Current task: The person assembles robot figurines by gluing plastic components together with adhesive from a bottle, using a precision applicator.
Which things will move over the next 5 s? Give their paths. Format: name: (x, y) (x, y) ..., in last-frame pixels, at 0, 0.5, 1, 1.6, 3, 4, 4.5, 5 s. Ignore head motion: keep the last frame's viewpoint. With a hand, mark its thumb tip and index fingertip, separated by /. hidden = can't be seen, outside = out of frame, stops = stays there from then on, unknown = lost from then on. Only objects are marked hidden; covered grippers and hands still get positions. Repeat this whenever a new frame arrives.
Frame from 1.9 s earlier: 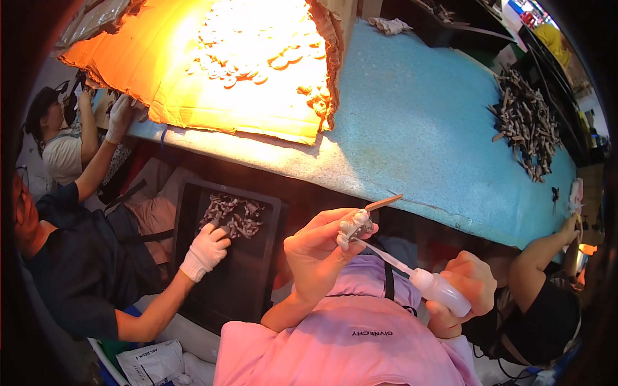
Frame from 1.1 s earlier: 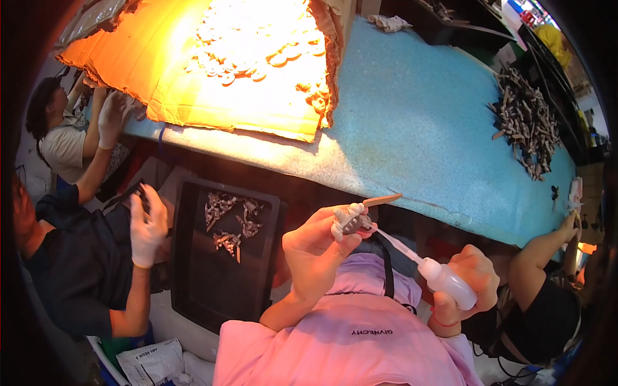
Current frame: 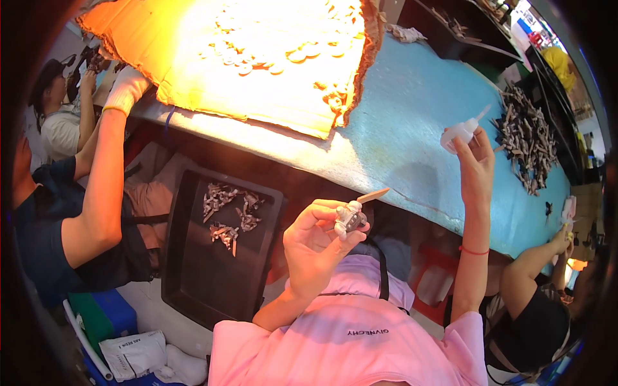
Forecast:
gray robot figurine with bronze blade: (351, 219) (345, 219) (323, 215) (266, 222) (369, 210) (364, 210) (369, 214) (382, 212)
white glue bottle with long nozzle: (460, 135) (466, 170) (452, 124) stops
small gray plastic collar piece: hidden hidden hidden hidden (396, 224) (380, 219) (380, 221) (387, 225)
left hand: (356, 235)/(343, 218) (352, 235)/(341, 219) (331, 232)/(324, 213) (277, 236)/(267, 225) (363, 217)/(358, 204) (351, 213)/(351, 203) (356, 214)/(357, 204) (374, 237)/(373, 194)
right hand: (456, 140)/(458, 127) (460, 180)/(467, 162) (447, 133)/(453, 122) (325, 120)/(315, 111) (404, 226)/(399, 208) (386, 219)/(393, 202) (386, 221)/(402, 202) (398, 227)/(402, 208)

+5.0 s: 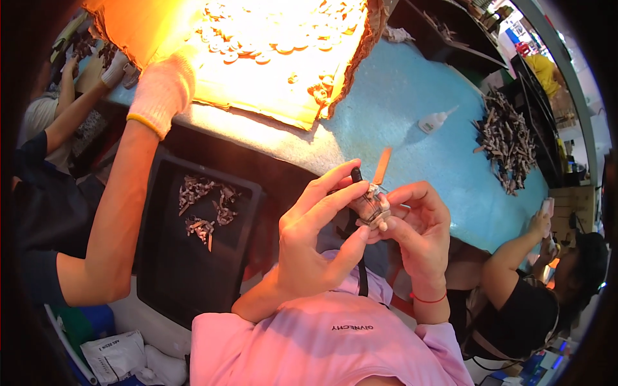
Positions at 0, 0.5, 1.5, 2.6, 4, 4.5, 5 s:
gray robot figurine with bronze blade: (370, 205) (376, 225) (386, 216) (383, 211) (383, 244) (374, 241) (383, 247)
small gray plastic collar piece: (375, 217) (378, 237) (388, 228) hidden hidden hidden hidden
left hand: (361, 229)/(362, 186) (365, 243)/(379, 200) (363, 235)/(392, 189) (354, 211)/(392, 193) (391, 273)/(392, 217) (384, 263)/(386, 212) (385, 265)/(392, 219)
right hand: (385, 220)/(389, 200) (393, 236)/(401, 206) (399, 227)/(400, 170) (387, 224)/(423, 165) (410, 257)/(454, 195) (398, 261)/(427, 180) (395, 264)/(405, 186)

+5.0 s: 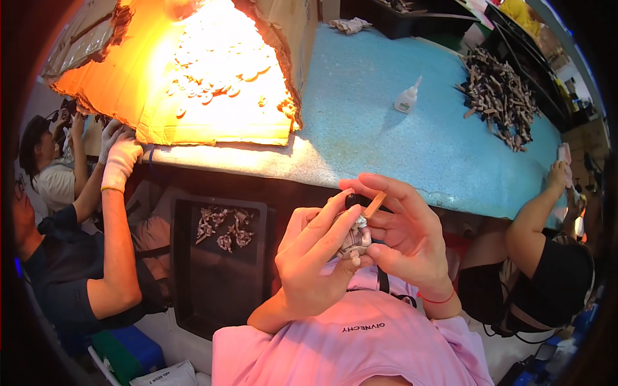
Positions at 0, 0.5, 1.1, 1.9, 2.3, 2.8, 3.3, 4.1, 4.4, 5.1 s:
gray robot figurine with bronze blade: (355, 237) (361, 240) (371, 237) (370, 235) (367, 240) (369, 242) (368, 237) (362, 234) (353, 229) (354, 237)
left hand: (368, 254)/(357, 209) (370, 256)/(361, 211) (375, 256)/(372, 208) (370, 252)/(372, 205) (362, 254)/(367, 209) (368, 250)/(366, 209) (369, 253)/(372, 207) (364, 251)/(365, 204) (361, 248)/(357, 200) (330, 247)/(370, 216)
right hand: (371, 252)/(363, 174) (375, 255)/(371, 184) (384, 250)/(386, 175) (385, 247)/(394, 169) (380, 256)/(396, 175) (381, 255)/(399, 177) (381, 252)/(402, 174) (377, 248)/(393, 169) (369, 246)/(385, 172) (360, 255)/(379, 197)

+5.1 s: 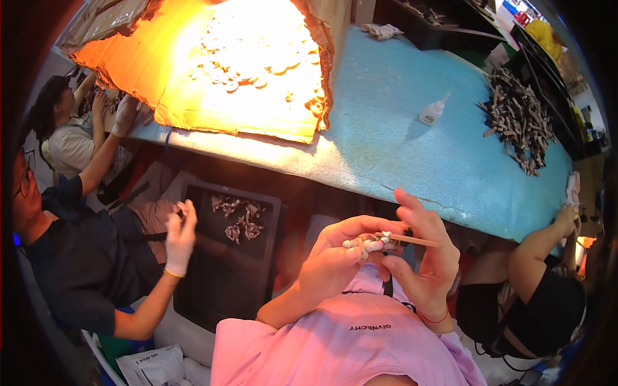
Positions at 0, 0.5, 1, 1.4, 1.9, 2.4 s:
gray robot figurine with bronze blade: (377, 244) (379, 251) (384, 235) (387, 231) (394, 235) (401, 224)
left hand: (354, 252)/(393, 225) (368, 261)/(393, 234) (351, 226)/(391, 221) (350, 208)/(393, 218) (359, 211)/(396, 219) (374, 216)/(405, 222)
right hand: (378, 262)/(405, 208) (378, 261)/(393, 229) (382, 262)/(403, 220) (394, 249)/(409, 226) (394, 253)/(417, 230) (410, 244)/(411, 216)

